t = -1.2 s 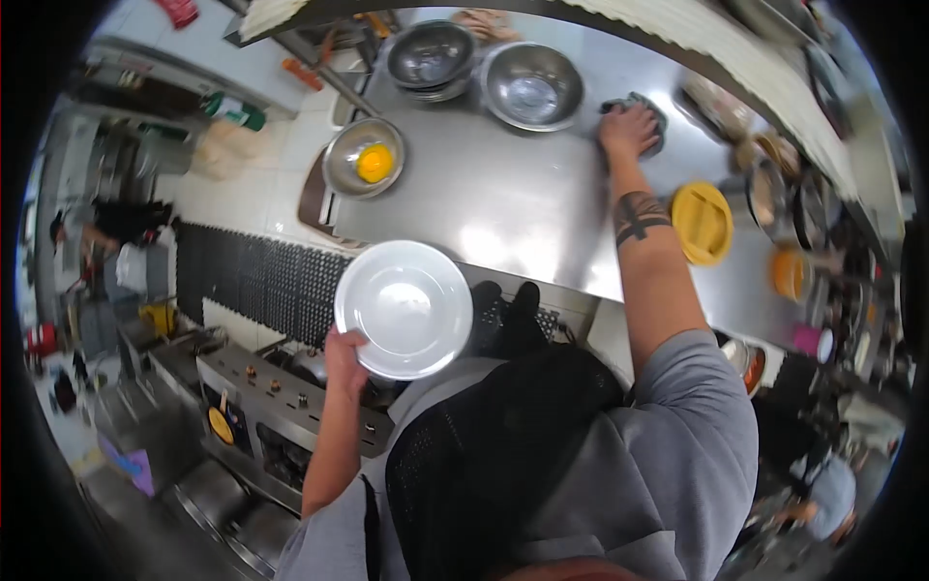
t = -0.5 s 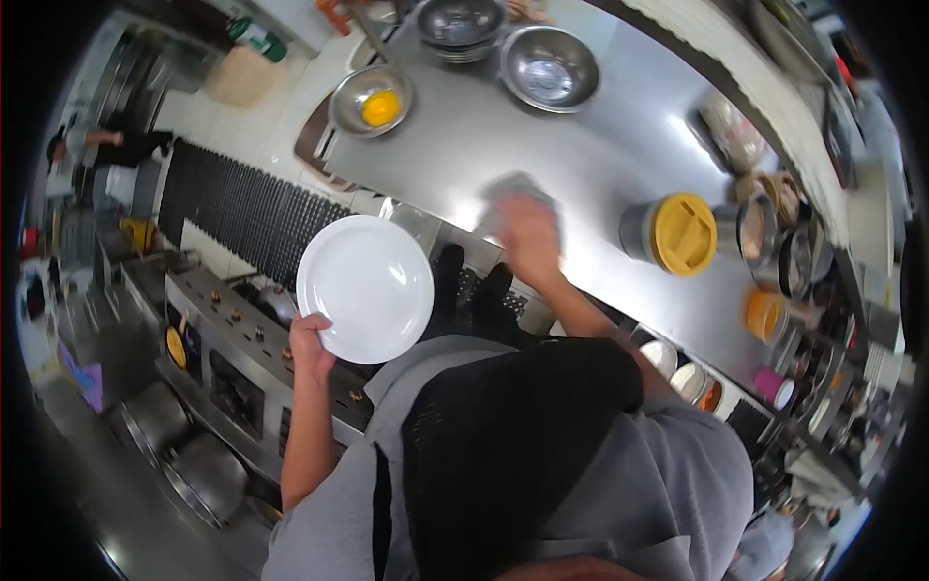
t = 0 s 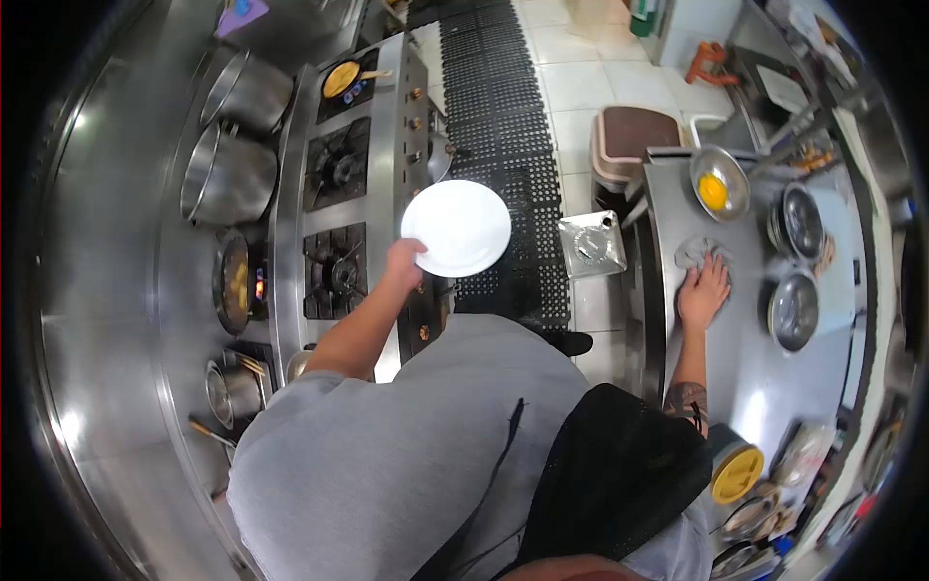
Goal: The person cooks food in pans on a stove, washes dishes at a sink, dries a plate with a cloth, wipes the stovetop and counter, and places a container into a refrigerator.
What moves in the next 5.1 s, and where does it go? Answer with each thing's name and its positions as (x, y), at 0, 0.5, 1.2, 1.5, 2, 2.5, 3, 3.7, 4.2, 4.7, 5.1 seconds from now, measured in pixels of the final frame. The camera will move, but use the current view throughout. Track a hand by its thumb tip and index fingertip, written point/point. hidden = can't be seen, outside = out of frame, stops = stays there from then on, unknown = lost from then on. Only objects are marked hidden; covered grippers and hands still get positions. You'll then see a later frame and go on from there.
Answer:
white round plate: (456, 228) (439, 225) (644, 306) (705, 369) (724, 376) stops
grey wiping cloth: (701, 260) (662, 251) (717, 264) (717, 264) (717, 264) (717, 264) (717, 264) hidden hidden hidden hidden
green-filled container with yellow lid: (729, 466) (729, 466) (729, 466) (729, 466) (727, 463) (588, 137) outside outside outside (794, 8) (853, 77)
left hand: (422, 247)/(423, 237) (404, 237)/(415, 225) (609, 292)/(625, 283) (692, 356)/(698, 349) (623, 309)/(626, 314) (548, 95)/(585, 122) outside outside outside outside/(795, 11) (843, 65)/(853, 84)
right hand: (697, 274)/(713, 258) (669, 270)/(672, 248) (688, 446)/(681, 439) (723, 509)/(714, 507) (723, 487)/(724, 488) (591, 138)/(601, 130) outside outside outside outside unknown

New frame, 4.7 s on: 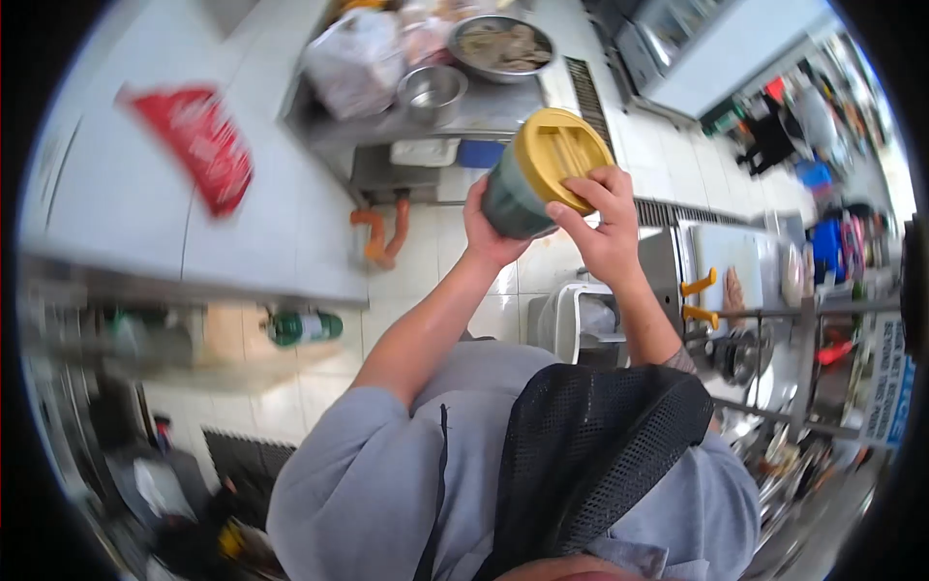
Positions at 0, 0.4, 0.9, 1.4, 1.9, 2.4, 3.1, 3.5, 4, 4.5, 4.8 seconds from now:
green-filled container with yellow lid: (543, 174) (637, 97) (705, 89) (694, 48) (685, 22) outside outside outside outside outside outside
glass refrigerator door: (679, 22) (679, 22) (679, 22) (679, 22) (679, 22) (679, 22) (679, 22) (679, 22) outside outside outside
left hand: (489, 175)/(530, 163) (590, 88)/(621, 98) (669, 74)/(687, 89) (667, 43)/(684, 53) (664, 17)/(678, 24) outside outside outside outside outside outside
right hand: (557, 212)/(570, 189) (637, 95)/(651, 90) (703, 72)/(711, 73) (698, 42)/(704, 37) (694, 19)/(693, 12) outside outside outside outside outside outside

